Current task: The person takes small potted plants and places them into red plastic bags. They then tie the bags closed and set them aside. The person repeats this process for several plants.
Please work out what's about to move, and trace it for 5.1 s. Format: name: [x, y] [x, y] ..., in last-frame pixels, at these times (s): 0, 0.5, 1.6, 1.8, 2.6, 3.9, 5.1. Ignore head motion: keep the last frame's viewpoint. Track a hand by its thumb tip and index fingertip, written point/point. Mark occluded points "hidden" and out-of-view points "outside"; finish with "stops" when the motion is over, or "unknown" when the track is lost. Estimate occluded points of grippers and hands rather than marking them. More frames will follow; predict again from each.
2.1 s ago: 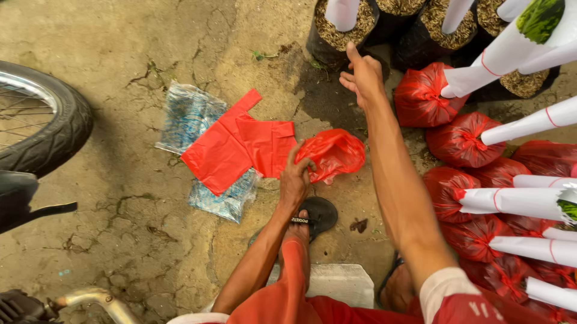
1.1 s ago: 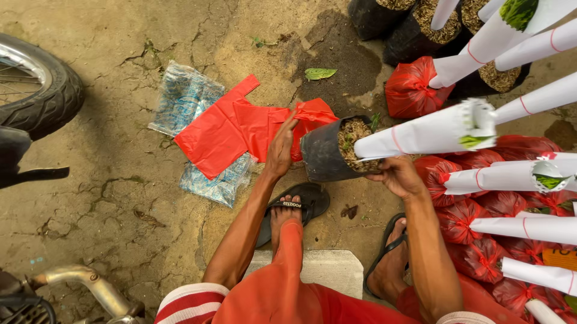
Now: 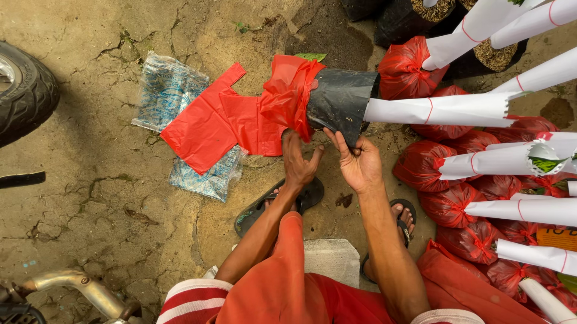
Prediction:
potted plant in white paper sleeve: [374, 110] [379, 118] [322, 173] [326, 175] [323, 185] [348, 134] [338, 153]
red plastic bag: [288, 95] [304, 92] [280, 142] [278, 144] [313, 130] [303, 138] [313, 124]
left hand: [321, 146]/[303, 133] [334, 143]/[331, 132] [286, 116]/[283, 120] [281, 134]/[274, 140] [315, 116]/[314, 112] [287, 125]/[287, 124] [308, 126]/[304, 121]
right hand: [353, 139]/[348, 137] [353, 140]/[357, 145] [345, 170]/[354, 174] [348, 171]/[354, 175] [350, 170]/[360, 174] [365, 146]/[360, 144] [371, 140]/[379, 150]

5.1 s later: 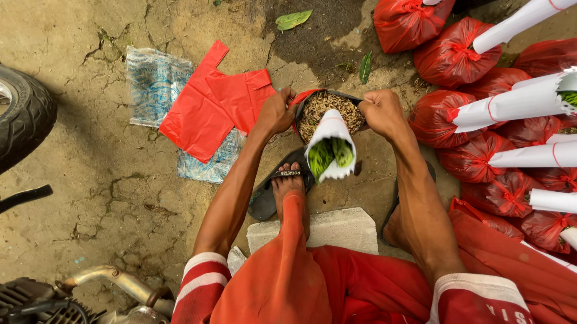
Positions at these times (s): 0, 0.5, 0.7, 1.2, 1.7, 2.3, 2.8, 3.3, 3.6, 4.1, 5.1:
potted plant in white paper sleeve: [331, 128] [329, 143] [308, 151] [305, 141] [307, 128] [314, 118] [302, 121] [331, 124] [345, 123] [317, 114] [317, 114]
red plastic bag: [302, 101] [300, 105] [307, 103] [304, 95] [284, 107] [285, 104] [332, 111] [331, 93] [327, 82] [318, 74] [288, 107]
left hand: [297, 104]/[293, 99] [300, 91]/[282, 112] [306, 120]/[284, 115] [278, 128]/[280, 109] [282, 119]/[274, 116] [288, 119]/[282, 105] [288, 127]/[281, 119] [300, 102]/[294, 106] [302, 98]/[300, 97] [268, 76]/[264, 66] [287, 83]/[288, 84]
right hand: [366, 108]/[375, 118] [349, 117]/[355, 124] [331, 124]/[342, 125] [333, 115]/[334, 118] [336, 102]/[334, 105] [326, 123]/[335, 110] [334, 121]/[336, 121] [364, 104]/[371, 104] [369, 101]/[370, 91] [367, 78]/[372, 78] [297, 77]/[297, 78]

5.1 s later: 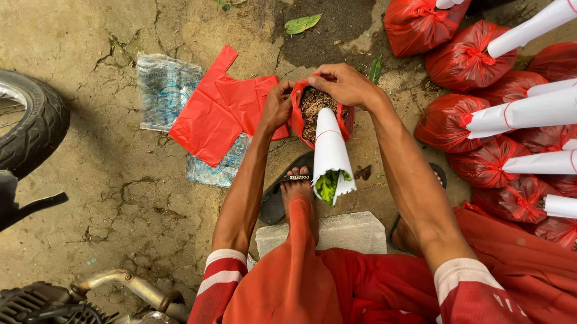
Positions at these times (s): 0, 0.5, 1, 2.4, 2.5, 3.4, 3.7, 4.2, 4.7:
potted plant in white paper sleeve: [326, 129] [326, 129] [326, 129] [354, 126] [354, 114] [346, 124] [363, 116] [354, 110] [350, 120]
red plastic bag: [302, 112] [306, 107] [331, 85] [330, 101] [329, 101] [329, 99] [324, 103] [340, 121] [323, 99]
left hand: [301, 88]/[301, 89] [298, 81]/[298, 87] [316, 120]/[298, 114] [330, 112]/[324, 102] [336, 112]/[319, 100] [324, 147]/[331, 140] [336, 132]/[343, 125] [339, 128]/[343, 119] [326, 130]/[331, 123]
right hand: [311, 83]/[312, 84] [309, 104]/[319, 85] [358, 119]/[376, 124] [361, 136]/[360, 131] [354, 144]/[354, 140] [330, 138]/[334, 127] [346, 143]/[352, 145] [347, 142]/[350, 142] [347, 134]/[346, 137]

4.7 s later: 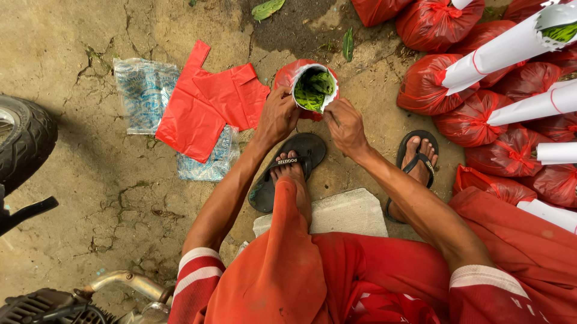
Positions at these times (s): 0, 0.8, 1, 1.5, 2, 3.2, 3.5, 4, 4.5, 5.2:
potted plant in white paper sleeve: [311, 87] [321, 79] [320, 84] [316, 89] [320, 83] [319, 93] [322, 89] [318, 92] [312, 85] [307, 85]
left hand: [301, 107]/[305, 99] [310, 104]/[303, 90] [309, 101]/[300, 89] [312, 105]/[294, 90] [304, 104]/[301, 99] [295, 101]/[289, 114] [296, 98]/[292, 111] [303, 98]/[292, 110] [308, 105]/[301, 94] [302, 96]/[306, 92]
right hand: [324, 108]/[322, 111] [311, 114]/[307, 112] [313, 105]/[313, 102] [315, 111]/[318, 100] [313, 99]/[312, 103] [326, 112]/[328, 89] [321, 109]/[324, 83] [304, 102]/[318, 84] [314, 98]/[313, 93] [323, 96]/[316, 90]

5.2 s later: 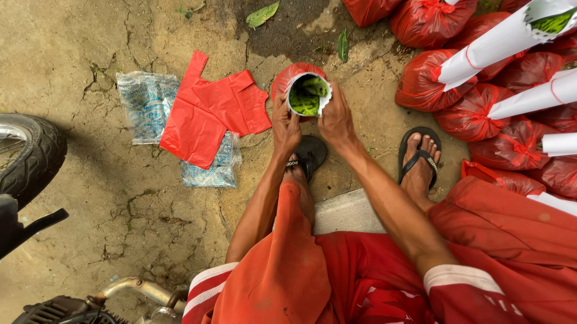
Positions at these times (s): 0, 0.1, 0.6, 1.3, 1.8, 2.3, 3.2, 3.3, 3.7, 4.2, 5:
potted plant in white paper sleeve: [306, 93] [311, 93] [312, 91] [315, 100] [314, 99] [313, 100] [309, 97] [311, 97] [316, 102] [314, 102] [314, 90]
left hand: [301, 104]/[305, 100] [301, 104]/[308, 103] [302, 105]/[306, 100] [304, 121]/[294, 113] [306, 119]/[301, 114] [305, 117]/[297, 105] [309, 118]/[288, 114] [308, 119]/[287, 115] [299, 117]/[294, 117] [306, 123]/[297, 113] [298, 107]/[292, 109]
right hand: [322, 102]/[315, 97] [329, 105]/[318, 93] [331, 97]/[330, 82] [320, 126]/[317, 118] [319, 126]/[309, 118] [319, 122]/[312, 118] [310, 114]/[317, 104] [311, 115]/[314, 108] [314, 124]/[315, 118] [312, 109]/[310, 99] [317, 105]/[342, 81]

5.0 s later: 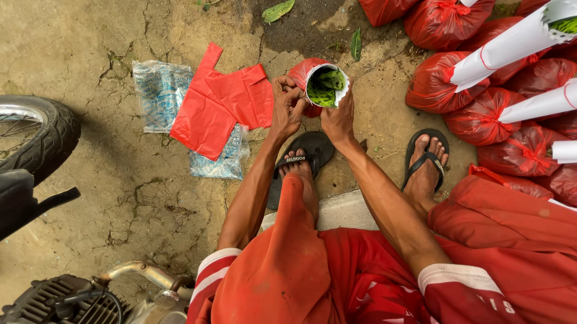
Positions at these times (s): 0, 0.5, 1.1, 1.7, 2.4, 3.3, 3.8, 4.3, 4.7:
potted plant in white paper sleeve: [322, 86] [326, 75] [431, 25] [417, 49] stops
red plastic bag: [302, 76] [305, 74] [399, 47] [388, 68] stops
red plastic bag: [243, 95] [243, 95] [243, 95] [232, 103] [249, 119] [287, 135] [300, 134] [324, 133] [314, 146]
left hand: [305, 99]/[300, 102] [302, 86]/[286, 71] [383, 51]/[378, 24] [237, 111]/[232, 112] [233, 123]/[239, 126] [286, 131]/[280, 134] [262, 128]/[257, 137] [301, 165]/[294, 159] [306, 143]/[302, 134]
right hand: [324, 99]/[349, 75] [298, 114]/[326, 75] [372, 49]/[421, 44] [276, 115]/[279, 114] [253, 117]/[261, 127] [301, 127]/[286, 132] [361, 127]/[357, 144] [379, 136]/[354, 110] [337, 128]/[345, 132]

